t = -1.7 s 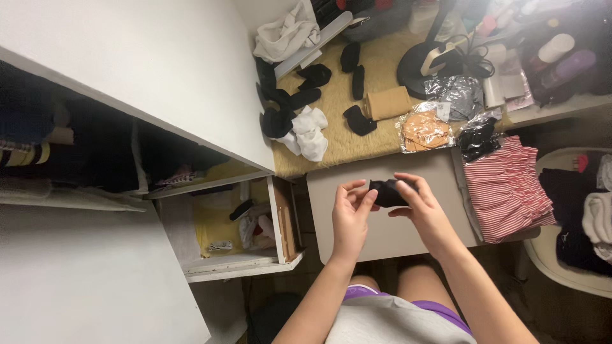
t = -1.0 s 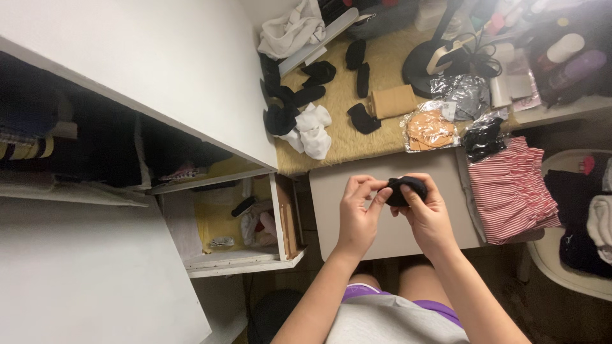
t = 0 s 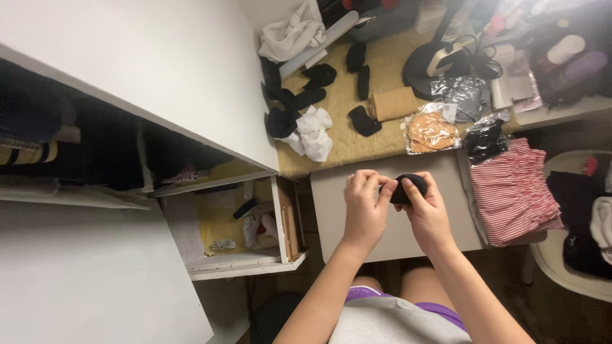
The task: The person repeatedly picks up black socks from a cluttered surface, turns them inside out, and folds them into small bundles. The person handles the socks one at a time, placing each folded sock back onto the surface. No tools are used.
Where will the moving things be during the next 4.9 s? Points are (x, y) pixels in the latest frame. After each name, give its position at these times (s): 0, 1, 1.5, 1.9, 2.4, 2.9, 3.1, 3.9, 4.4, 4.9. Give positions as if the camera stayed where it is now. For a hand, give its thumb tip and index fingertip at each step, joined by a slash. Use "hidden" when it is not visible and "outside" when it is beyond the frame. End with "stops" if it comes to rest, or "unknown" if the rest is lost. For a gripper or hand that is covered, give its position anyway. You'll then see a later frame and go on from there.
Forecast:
rolled black sock ball: (407, 188) (406, 196) (382, 198) (360, 169) (374, 122) (381, 85) stops
black sock with logo: (319, 75) (319, 75) (319, 75) (319, 75) (319, 75) (319, 75) (317, 77) (347, 89) (399, 160) (425, 184)
left hand: (394, 184)/(388, 184) (393, 193)/(395, 185) (384, 185)/(379, 176) (369, 164)/(362, 154) (383, 122)/(366, 112) (357, 92)/(353, 78) (326, 98)/(328, 84) (352, 106)/(348, 94) (380, 163)/(357, 137) (382, 177)/(387, 178)
right hand: (408, 180)/(406, 183) (422, 186)/(413, 188) (394, 201)/(404, 184) (404, 212)/(407, 200) (408, 214)/(410, 208) (412, 210)/(412, 204) (407, 212)/(405, 209) (411, 200)/(415, 188) (409, 174)/(403, 172) (448, 179)/(442, 182)

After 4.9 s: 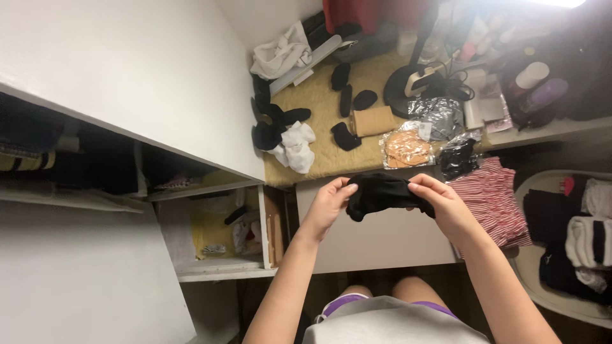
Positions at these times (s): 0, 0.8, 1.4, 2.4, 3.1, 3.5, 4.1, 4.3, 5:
black sock with logo: (387, 192) (417, 202) (415, 202) (437, 212) (386, 197) (373, 183) (391, 185) (372, 187) (383, 190)
black sock with logo: (261, 92) (261, 92) (261, 92) (261, 92) (261, 92) (261, 92) (261, 92) (265, 89) (282, 88)
left hand: (354, 185)/(359, 186) (359, 195)/(366, 192) (357, 207)/(371, 204) (359, 211)/(374, 213) (313, 199)/(324, 200) (308, 180)/(317, 180) (284, 105)/(281, 98) (281, 95)/(280, 95) (273, 93)/(279, 86)
right hand: (412, 188)/(408, 191) (452, 196)/(445, 188) (466, 175)/(457, 180) (476, 175)/(481, 185) (440, 161)/(426, 167) (427, 157)/(414, 164) (396, 168)/(390, 178) (389, 175)/(381, 183) (387, 175)/(385, 180)

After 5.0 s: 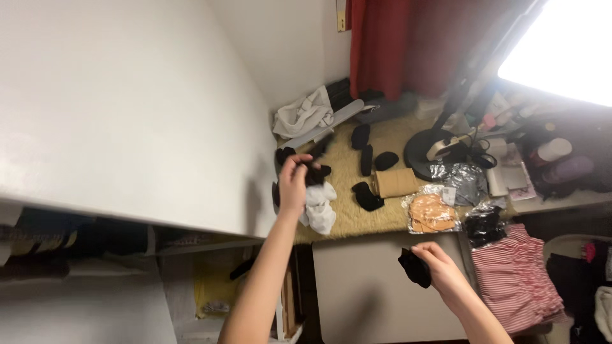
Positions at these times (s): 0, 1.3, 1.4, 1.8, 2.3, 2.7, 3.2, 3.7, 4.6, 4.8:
black sock with logo: (415, 268) (470, 302) (471, 310) (491, 308) (482, 305) (432, 290) (426, 267) stops
black sock with logo: (315, 162) (407, 269) (408, 271) (429, 267) (410, 285) (391, 285) (384, 298) stops
plain black sock: (366, 197) (366, 197) (366, 197) (366, 197) (366, 197) (366, 197) (366, 197) (378, 201) (395, 264) (399, 258)
left hand: (304, 165)/(310, 158) (354, 265)/(367, 263) (356, 262)/(367, 261) (363, 264)/(371, 260) (355, 270)/(358, 262) (356, 274)/(363, 275) (358, 261)/(357, 249) (380, 200)/(377, 193) (378, 254)/(381, 242) (369, 247)/(370, 246)
right hand: (418, 250)/(414, 254) (475, 241)/(452, 244) (469, 248)/(456, 255) (498, 251)/(489, 257) (458, 266)/(448, 269) (436, 265)/(428, 269) (439, 296)/(441, 284) (436, 294)/(428, 293) (416, 274)/(412, 270) (431, 274)/(424, 265)

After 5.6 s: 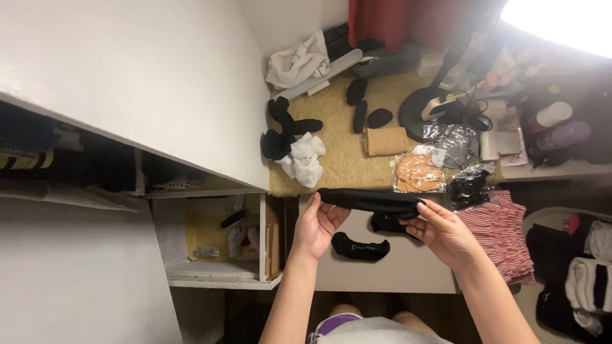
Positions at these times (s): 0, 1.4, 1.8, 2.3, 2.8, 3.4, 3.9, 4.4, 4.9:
plain black sock: (371, 201) (371, 189) (375, 193) (384, 212) (373, 196) (368, 195) (370, 189) (359, 173) (352, 138)
plain black sock: (275, 111) (275, 111) (275, 111) (280, 113) (319, 113) (348, 174) (348, 179) (351, 172) (357, 128)
crumpled black sock: (285, 114) (283, 109) (310, 115) stops
left hand: (317, 194)/(327, 193) (301, 121)/(291, 111) (303, 134)/(308, 132) (286, 114)/(288, 113) (304, 118)/(308, 114) (341, 183)/(346, 168) (332, 179)/(335, 180) (352, 154)/(352, 160) (340, 183)/(337, 176)
right hand: (422, 206)/(412, 203) (374, 175)/(367, 179) (379, 185)/(373, 184) (389, 205)/(383, 205) (374, 186)/(377, 185) (359, 185)/(359, 185) (364, 172)/(361, 181) (376, 162)/(365, 160) (417, 217)/(414, 214)

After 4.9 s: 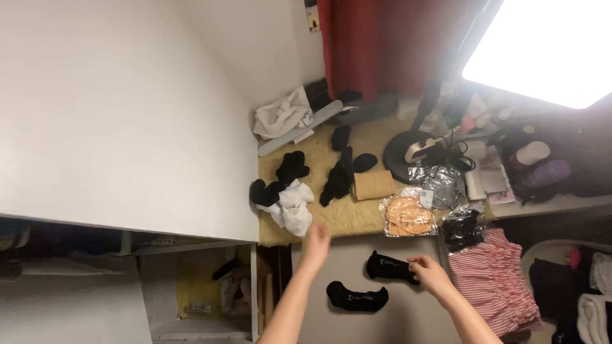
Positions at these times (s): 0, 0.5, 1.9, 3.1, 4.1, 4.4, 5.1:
black sock with logo: (393, 269) (384, 265) (384, 265) (384, 265) (386, 267) (386, 272) (420, 292)
black sock with logo: (357, 299) (357, 299) hidden (389, 321) (393, 283) (392, 288) (428, 302)
folded black sock bundle: (340, 138) (340, 138) (335, 134) (364, 161) stops
left hand: (329, 233)/(326, 226) (346, 317)/(349, 290) (341, 147)/(329, 142) (374, 313)/(368, 311) (363, 275)/(361, 262) (363, 280)/(350, 268) (387, 291)/(380, 277)
right hand: (410, 264)/(406, 260) (417, 307)/(409, 274) (388, 277)/(389, 260) (386, 320)/(394, 267) (420, 277)/(411, 283) (416, 286)/(407, 286) (469, 283)/(459, 293)

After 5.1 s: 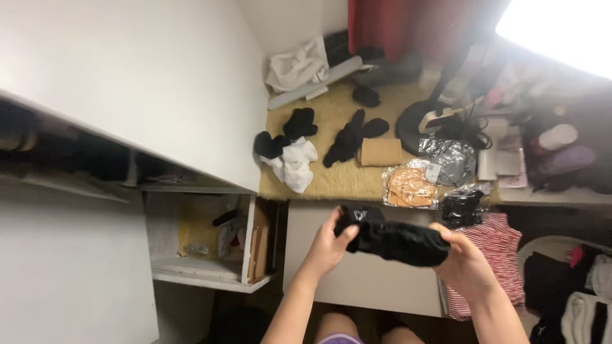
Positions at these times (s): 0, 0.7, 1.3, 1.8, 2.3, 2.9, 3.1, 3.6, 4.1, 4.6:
black sock with logo: (390, 234) (388, 259) (386, 235) (366, 239) (362, 247) (364, 250) (371, 259) (395, 251) (384, 272) (365, 257)
black sock with logo: (396, 244) (373, 285) (381, 240) (350, 244) (335, 243) (338, 249) (352, 252) (338, 238) (350, 272) (347, 260)
left hand: (358, 229)/(356, 215) (311, 255)/(357, 252) (303, 241)/(328, 248) (287, 240)/(317, 239) (274, 221)/(315, 220) (319, 247)/(342, 225) (328, 249)/(351, 230) (316, 219)/(327, 224) (341, 254)/(356, 245) (331, 256)/(339, 261)
right hand: (444, 232)/(432, 240) (411, 298)/(386, 278) (442, 224)/(406, 209) (393, 212)/(376, 226) (346, 250)/(339, 229) (360, 266)/(348, 229) (390, 233)/(357, 234) (384, 250)/(375, 246) (370, 258)/(363, 256) (370, 239)/(364, 236)

